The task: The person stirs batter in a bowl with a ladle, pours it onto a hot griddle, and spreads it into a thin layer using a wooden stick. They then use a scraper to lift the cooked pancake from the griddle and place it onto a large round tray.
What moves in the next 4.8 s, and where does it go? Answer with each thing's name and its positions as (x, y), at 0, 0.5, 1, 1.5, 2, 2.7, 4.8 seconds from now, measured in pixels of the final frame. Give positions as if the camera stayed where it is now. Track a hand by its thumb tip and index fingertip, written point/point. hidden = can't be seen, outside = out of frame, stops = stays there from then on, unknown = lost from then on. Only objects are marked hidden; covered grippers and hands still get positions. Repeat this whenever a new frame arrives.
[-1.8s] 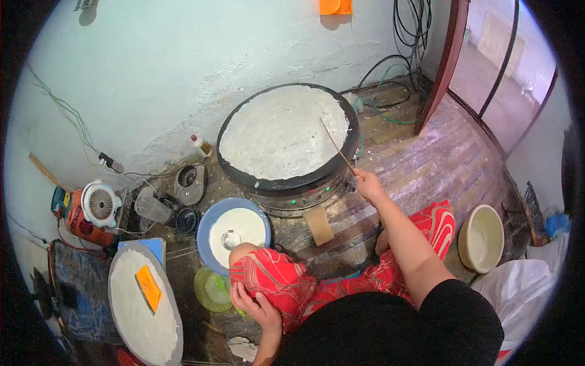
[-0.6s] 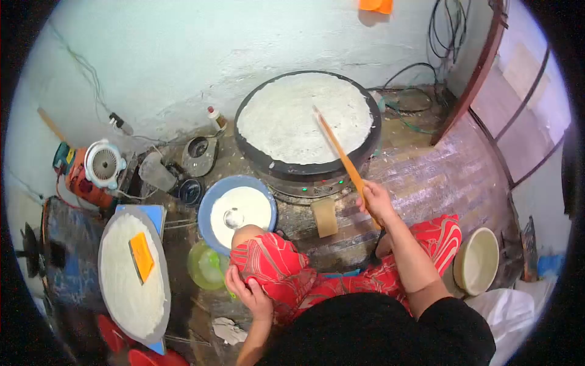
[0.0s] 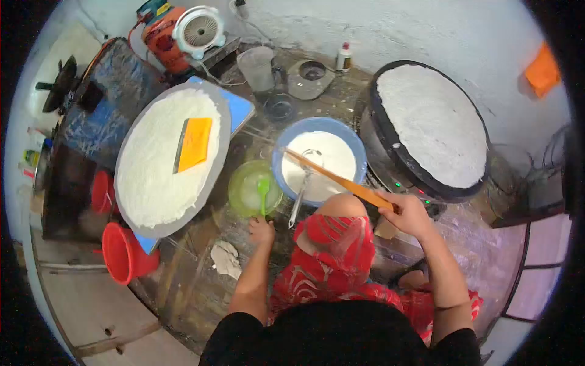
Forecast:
long wooden spreading stick: (340, 180) (287, 184) (289, 191) (310, 192) (312, 184) (339, 169) (340, 166)
green plastic spoon: (263, 196) (265, 206) (260, 200) (251, 199) (251, 200) (261, 203) (261, 203)
left hand: (272, 223)/(259, 216) (266, 229)/(266, 234) (263, 224)/(263, 224) (258, 220)/(258, 223) (257, 219)/(259, 222) (214, 156)/(192, 149) unknown
right hand: (387, 212)/(382, 193) (311, 182)/(307, 182) (311, 193)/(310, 195) (343, 201)/(339, 195) (347, 200)/(343, 188) (358, 230)/(358, 219) unknown

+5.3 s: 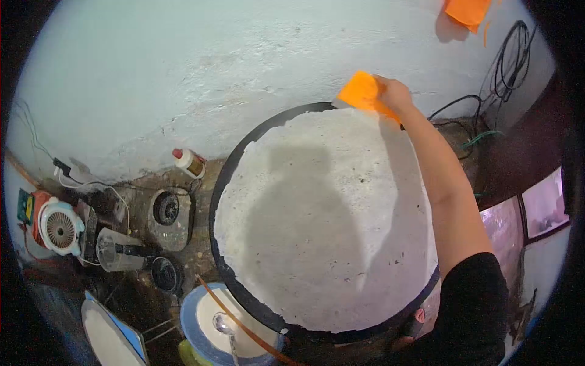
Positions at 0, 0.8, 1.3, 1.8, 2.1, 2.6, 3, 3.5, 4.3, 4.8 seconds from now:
orange scraper with metal blade: hidden (314, 352) (460, 233) (328, 352) (324, 355) outside outside outside (358, 350) (223, 341)
large thin white pancake: (324, 218) (332, 232) (340, 235) (370, 294) (393, 312) (418, 276) (483, 284) (378, 296) hidden outside

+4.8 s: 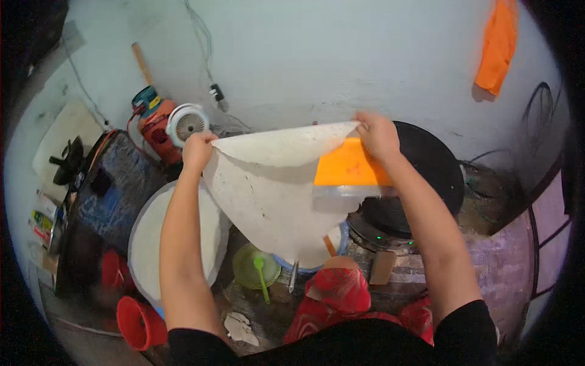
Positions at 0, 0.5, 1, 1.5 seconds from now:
orange scraper with metal blade: (352, 171) (226, 249) (295, 226) (304, 205)
large thin white pancake: (279, 188) (149, 218) (171, 243) (167, 244)
left hand: (211, 140)/(213, 137) (112, 267)/(106, 259) (169, 293)/(169, 288) (190, 288)/(183, 277)
right hand: (363, 126)/(360, 118) (221, 207)/(206, 198) (298, 188)/(297, 171) (319, 197)/(312, 201)

